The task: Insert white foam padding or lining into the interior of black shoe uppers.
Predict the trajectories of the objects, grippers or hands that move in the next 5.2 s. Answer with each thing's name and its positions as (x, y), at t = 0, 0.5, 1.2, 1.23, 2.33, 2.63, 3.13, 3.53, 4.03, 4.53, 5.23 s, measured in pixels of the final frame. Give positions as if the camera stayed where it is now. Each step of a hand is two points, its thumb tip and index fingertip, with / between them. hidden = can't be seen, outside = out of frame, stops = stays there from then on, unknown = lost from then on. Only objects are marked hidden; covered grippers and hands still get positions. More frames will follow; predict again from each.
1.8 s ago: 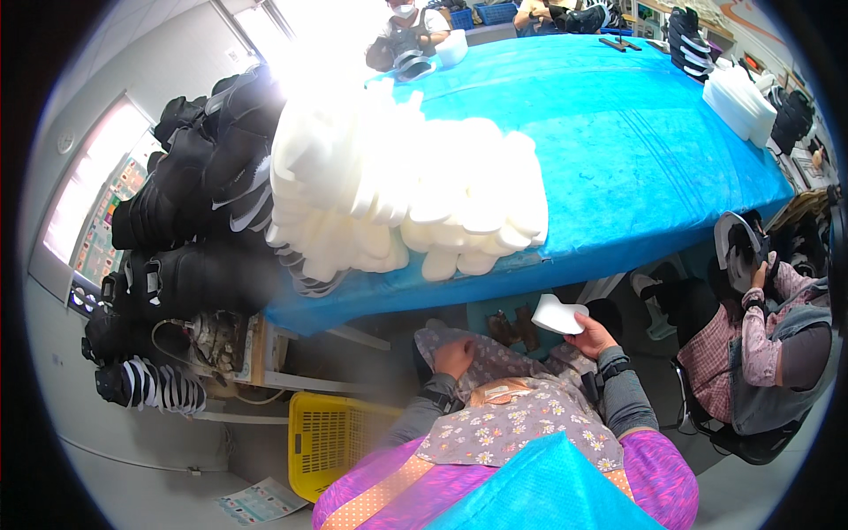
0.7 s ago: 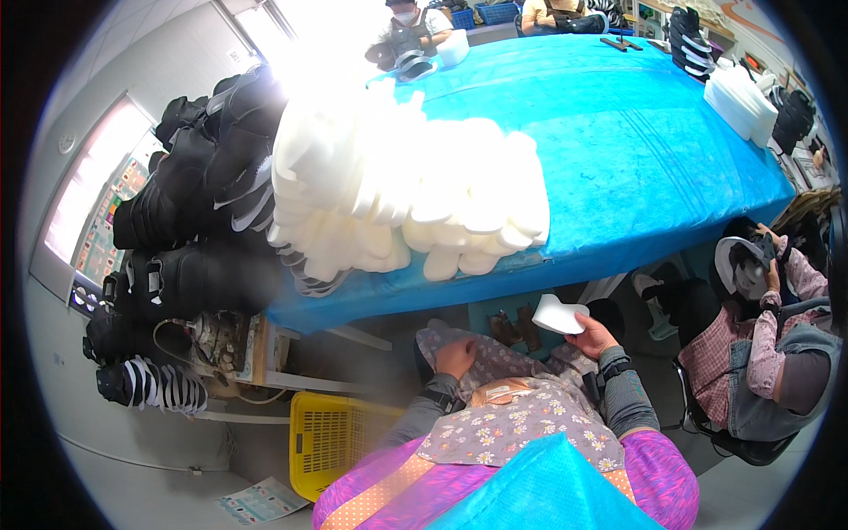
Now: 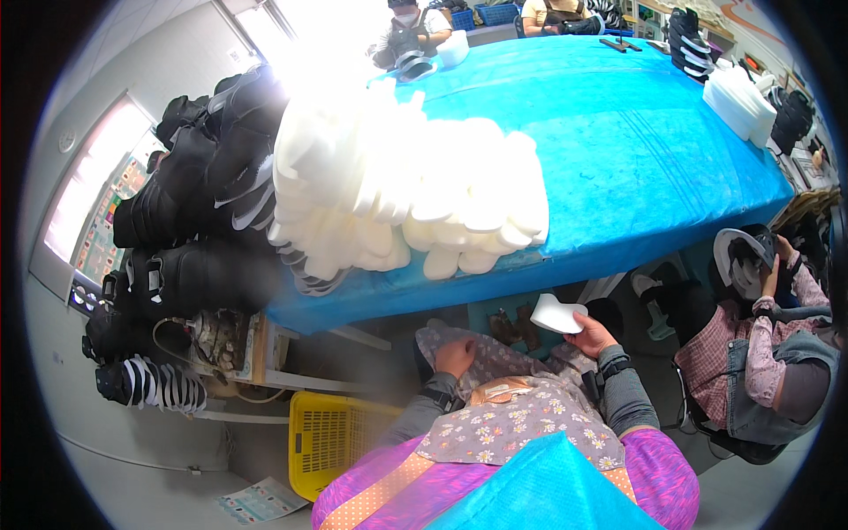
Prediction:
white foam padding piece: (558, 315) (557, 314) (557, 315) (557, 316) (570, 114) (524, 88) (512, 81) (541, 74) (622, 116) (645, 255) (679, 199)
black shoe upper: hidden hidden (463, 56) (463, 56) (463, 56) (463, 56) (479, 50) (470, 46) (543, 105) (607, 211) (606, 230)
left hand: (475, 344)/(472, 339) (474, 344)/(472, 338) (474, 345)/(473, 340) (475, 346)/(473, 340) (456, 331)/(453, 326) (464, 338)/(459, 336) (465, 335)/(456, 334) (468, 337)/(458, 336) (466, 324)/(458, 318) (562, 299)/(567, 272) (609, 276)/(595, 258)
right hand: (575, 312)/(566, 309) (576, 312)/(566, 309) (575, 314)/(566, 310) (575, 314)/(566, 310) (580, 110)/(586, 108) (524, 85)/(537, 83) (516, 81)/(521, 78) (542, 70)/(554, 68) (627, 112)/(641, 108) (649, 261)/(665, 254) (708, 227)/(709, 195)

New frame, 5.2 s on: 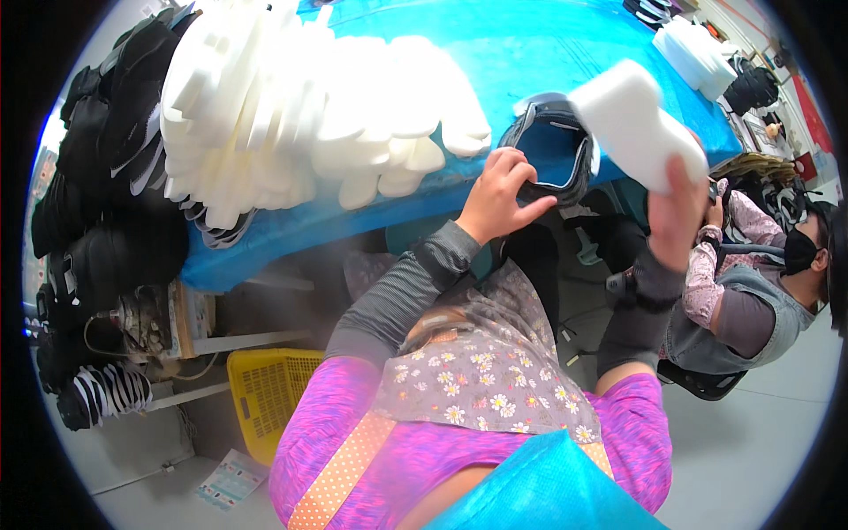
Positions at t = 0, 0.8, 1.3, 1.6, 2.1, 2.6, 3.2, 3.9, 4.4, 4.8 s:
white foam padding piece: (636, 126) (572, 112) (565, 147) (564, 148) (566, 147) (566, 152) (559, 158) (549, 169) stops
black shoe upper: (550, 148) (560, 179) (544, 156) (539, 154) (541, 153) (542, 153) (543, 156) (559, 167) (568, 171) (604, 182)
left hand: (547, 200)/(532, 181) (539, 186)/(527, 165) (554, 192)/(511, 135) (557, 194)/(506, 134) (559, 195)/(509, 136) (559, 196)/(510, 138) (552, 190)/(490, 136) (528, 178)/(487, 123) (521, 169)/(486, 119) (530, 172)/(525, 129)
right hand: (670, 160)/(670, 128) (603, 117)/(594, 93) (592, 151)/(574, 129) (589, 148)/(569, 128) (590, 147)/(573, 125) (592, 154)/(572, 133) (581, 158)/(561, 139) (572, 173)/(556, 151) (574, 175)/(575, 142) (573, 177)/(579, 160)

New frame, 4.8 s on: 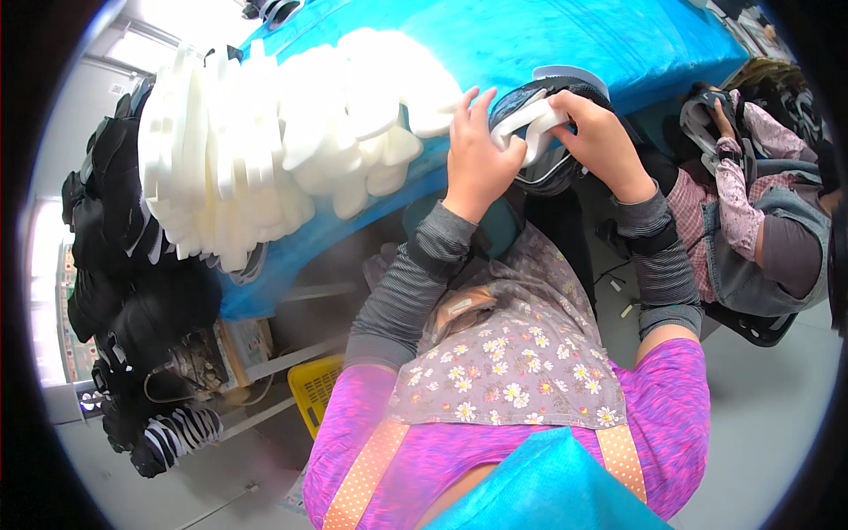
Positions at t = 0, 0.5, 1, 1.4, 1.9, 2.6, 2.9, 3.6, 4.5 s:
white foam padding piece: (529, 125) (529, 132) (537, 123) (535, 119) (538, 123) (532, 114) (535, 122) (534, 109) (532, 105)
black shoe upper: (550, 132) (548, 126) (559, 126) (558, 123) (554, 128) (558, 116) (559, 120) (570, 123) (570, 124)
left hand: (507, 131)/(486, 88) (510, 128)/(508, 106) (518, 125)/(515, 90) (516, 124)/(526, 98) (526, 88)/(514, 79) (525, 165)/(521, 136) (523, 173)/(519, 153) (553, 160)/(541, 115) (564, 150)/(553, 116)
right hand: (557, 123)/(557, 103) (556, 131)/(552, 117) (564, 119)/(562, 101) (559, 117)/(552, 93) (570, 125)/(575, 98) (554, 107)/(553, 91) (560, 128)/(558, 110) (565, 114)/(552, 97) (564, 113)/(556, 107)

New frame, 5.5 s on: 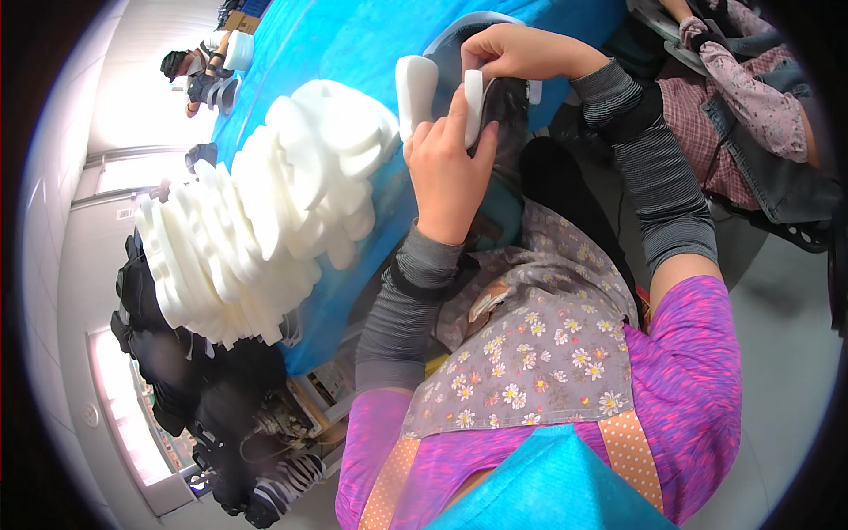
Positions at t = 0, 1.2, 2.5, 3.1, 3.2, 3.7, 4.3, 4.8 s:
left hand: (493, 129)/(463, 96) (505, 130)/(472, 86) (442, 103)/(465, 73) (438, 106)/(451, 85) (442, 108)/(456, 88) (456, 97)/(463, 86) (483, 98)/(480, 104) (456, 96)/(462, 111)
right hand: (480, 83)/(475, 81) (480, 84)/(480, 87) (490, 102)/(486, 78) (501, 108)/(500, 99) (494, 103)/(494, 93) (486, 102)/(486, 90) (487, 97)/(488, 83) (492, 111)/(492, 103)

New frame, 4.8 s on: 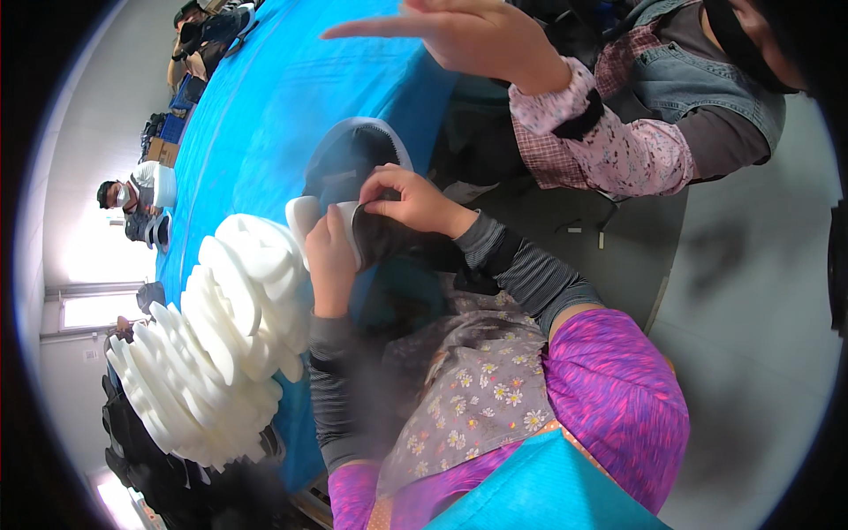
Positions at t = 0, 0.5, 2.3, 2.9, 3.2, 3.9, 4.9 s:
white foam padding piece: (325, 223) (334, 226) (322, 236) (326, 235) (330, 237) (328, 231) (341, 320)
black shoe upper: (360, 188) (350, 186) (350, 183) (350, 178) (351, 178) (363, 192) (412, 293)
left hand: (336, 209)/(349, 218) (384, 215)/(374, 235) (375, 232)/(366, 232) (379, 229)/(370, 219) (386, 230)/(368, 221) (384, 223)/(368, 221) (374, 335)/(374, 329)
right hand: (369, 211)/(367, 204) (388, 204)/(383, 196) (395, 219)/(393, 218) (406, 218)/(399, 213) (411, 198)/(410, 189) (440, 199)/(439, 189) (452, 201)/(452, 180)

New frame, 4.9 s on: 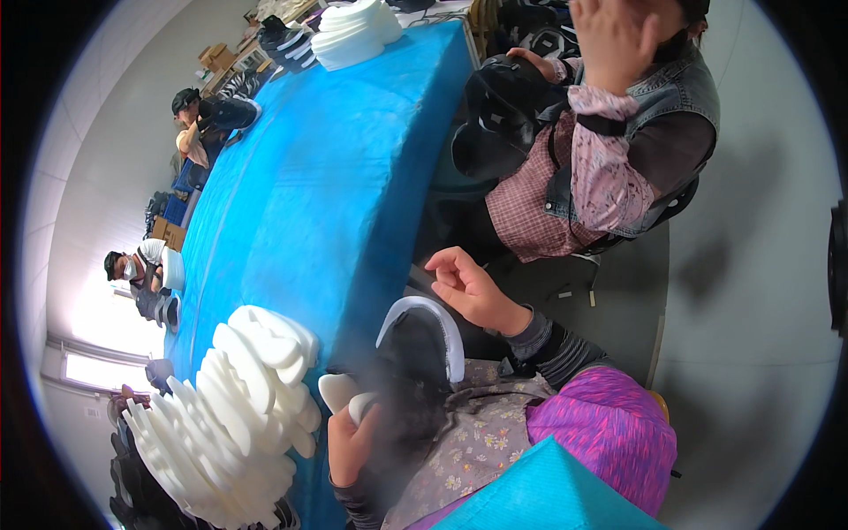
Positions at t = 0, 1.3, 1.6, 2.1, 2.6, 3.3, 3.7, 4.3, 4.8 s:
white foam padding piece: (347, 397) (371, 391) (379, 376) (390, 351) (399, 346) (401, 348) (400, 348) (394, 352) (380, 380)
black shoe upper: (408, 371) (418, 380) (422, 371) (430, 336) (439, 327) (442, 327) (441, 328) (437, 337) (436, 360)
left hand: (377, 410)/(377, 405) (410, 395)/(404, 402) (417, 381)/(410, 388) (430, 359)/(421, 365) (440, 355)/(432, 357) (442, 356)/(435, 358) (441, 356)/(436, 357) (435, 354)/(427, 362) (424, 380)/(422, 378)
right hand: (432, 290)/(430, 271) (443, 294)/(430, 284) (447, 297)/(430, 285) (453, 280)/(444, 275) (454, 280)/(450, 278) (455, 282)/(453, 281) (456, 278)/(455, 283) (450, 286)/(443, 273) (432, 314)/(434, 306)

